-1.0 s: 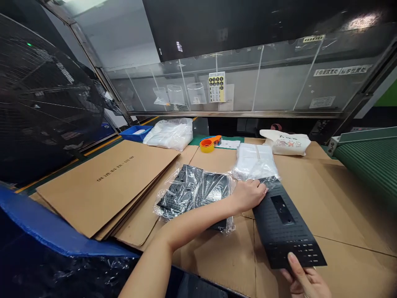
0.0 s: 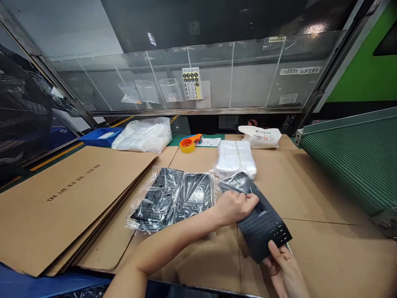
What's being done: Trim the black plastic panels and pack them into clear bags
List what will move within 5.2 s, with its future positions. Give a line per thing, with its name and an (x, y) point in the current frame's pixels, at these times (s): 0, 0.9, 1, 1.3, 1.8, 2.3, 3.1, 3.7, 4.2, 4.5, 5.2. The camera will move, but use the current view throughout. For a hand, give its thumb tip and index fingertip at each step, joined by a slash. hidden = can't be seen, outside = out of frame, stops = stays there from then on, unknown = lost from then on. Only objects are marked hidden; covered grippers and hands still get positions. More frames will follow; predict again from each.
black slotted plastic panel: (256, 215) (253, 199) (254, 199) (281, 196) (268, 193) (277, 193) (224, 188) (211, 186) (214, 177) (226, 182) (238, 188)
clear plastic bag: (237, 187) (253, 199) (254, 199) (279, 197) (266, 197) (272, 195) (225, 188) (211, 188) (216, 177) (227, 181) (237, 188)
left hand: (247, 199)/(248, 200) (264, 232)/(265, 232) (267, 237)/(268, 237) (253, 230)/(259, 227) (243, 213)/(244, 207) (238, 211)/(238, 221) (214, 190)/(221, 190) (202, 190)/(202, 187) (207, 187)/(206, 183) (218, 194)/(218, 192) (217, 189)/(213, 204)
right hand: (267, 241)/(266, 243) (251, 237)/(258, 242) (256, 233)/(261, 239) (271, 225)/(274, 224) (269, 226)/(270, 217) (277, 221)/(270, 218) (226, 223)/(232, 196) (241, 223)/(247, 199) (258, 211)/(261, 194) (253, 208)/(257, 198) (258, 211)/(260, 209)

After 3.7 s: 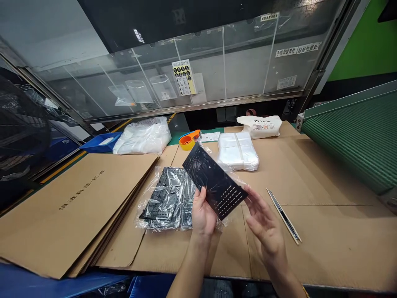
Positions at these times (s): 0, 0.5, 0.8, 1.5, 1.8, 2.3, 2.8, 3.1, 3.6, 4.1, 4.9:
black slotted plastic panel: (213, 180) (215, 171) (228, 175) (241, 179) (246, 178) (247, 177) (251, 172) (257, 171) (257, 172) (244, 185) (233, 188)
clear plastic bag: (213, 182) (217, 171) (229, 174) (239, 180) (243, 180) (244, 178) (247, 175) (253, 174) (255, 174) (244, 187) (237, 190)
left hand: (205, 185)/(204, 182) (208, 182)/(208, 178) (220, 187)/(221, 186) (219, 183)/(217, 198) (224, 185)/(230, 185) (220, 179)/(220, 186) (246, 204)/(238, 206) (241, 200)/(235, 207) (241, 203)/(237, 208) (215, 173)/(217, 167) (212, 186)/(236, 187)
right hand: (246, 214)/(250, 190) (262, 201)/(264, 184) (257, 198)/(261, 187) (263, 201)/(265, 198) (267, 198)/(265, 196) (269, 200)/(272, 199) (272, 195)/(268, 190) (275, 195)/(274, 194) (279, 194)/(273, 190) (274, 201)/(271, 198) (245, 236)/(251, 226)

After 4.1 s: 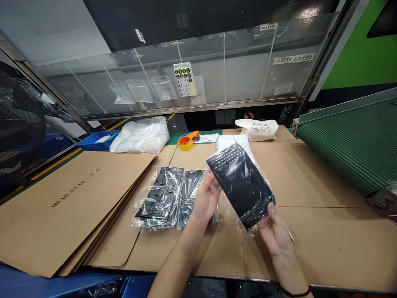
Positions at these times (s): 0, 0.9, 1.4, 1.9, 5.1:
black slotted plastic panel: (240, 185) (232, 187) (213, 194) (224, 205) (157, 198)
clear plastic bag: (240, 187) (236, 190) (216, 198) (230, 204) (156, 200)
left hand: (213, 173)/(215, 167) (210, 186)/(232, 187) unknown
right hand: (269, 202)/(266, 199) (240, 234)/(246, 225) (239, 244)/(222, 237) (241, 237)/(233, 237) unknown

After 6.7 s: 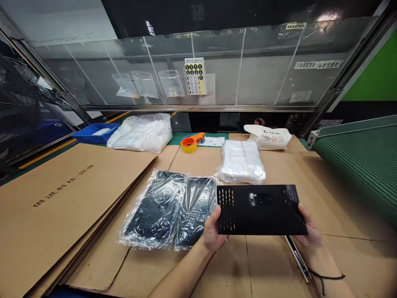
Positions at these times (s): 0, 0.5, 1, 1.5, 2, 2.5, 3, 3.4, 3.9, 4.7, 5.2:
black slotted plastic panel: (261, 210) (265, 206) (263, 197) (255, 195) (254, 210) (256, 206) (254, 207) (296, 179) (307, 179) (304, 181) (303, 181)
left hand: (219, 206)/(233, 203) (219, 201)/(233, 197) (216, 200)/(219, 186) (223, 202)/(216, 184) (227, 214)/(209, 191) (235, 222)/(211, 192) (223, 209)/(208, 186) (219, 172)/(225, 169) (230, 172)/(231, 174) (232, 169)/(234, 171) (237, 167)/(238, 167)
right hand: (296, 203)/(284, 202) (308, 204)/(287, 201) (309, 204)/(284, 199) (289, 200)/(275, 198) (284, 210)/(296, 198) (278, 204)/(293, 186) (276, 209)/(267, 206) (302, 205)/(299, 202) (311, 207)/(305, 212) (310, 207)/(303, 212) (309, 207)/(302, 209)

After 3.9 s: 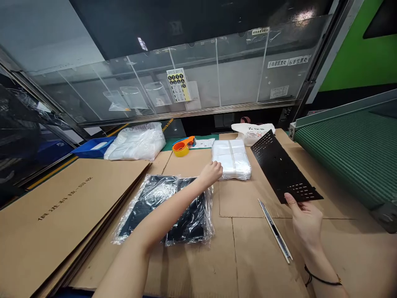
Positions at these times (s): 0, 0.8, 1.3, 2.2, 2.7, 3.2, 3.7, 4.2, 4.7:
black slotted plastic panel: (282, 169) (280, 171) (279, 171) (277, 171) (276, 171) (274, 171) (265, 175) (248, 182) (257, 178)
left hand: (217, 170)/(219, 172) (219, 167)/(221, 170) (223, 165)/(224, 165) (213, 168)/(217, 169) (214, 168)/(216, 168) (218, 162)/(218, 164) (225, 162)/(221, 164) (228, 158)/(224, 160) (218, 162)/(217, 159)
right hand: (284, 194)/(285, 199) (283, 194)/(283, 200) (283, 194)/(282, 197) (282, 193)/(280, 195) (281, 193)/(279, 198) (279, 194)/(276, 195) (273, 197)/(270, 200) (260, 202)/(260, 209) (268, 202)/(267, 209)

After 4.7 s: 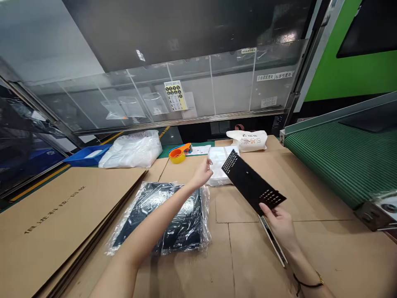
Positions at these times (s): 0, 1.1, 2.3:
black slotted plastic panel: (251, 183) (234, 221) (231, 208)
clear plastic bag: (222, 166) (218, 186) (229, 210)
left hand: (214, 169)/(212, 165) (233, 198)/(235, 187) (226, 271)/(236, 247)
right hand: (261, 205)/(261, 213) (240, 248)/(247, 257) (225, 250)/(224, 249)

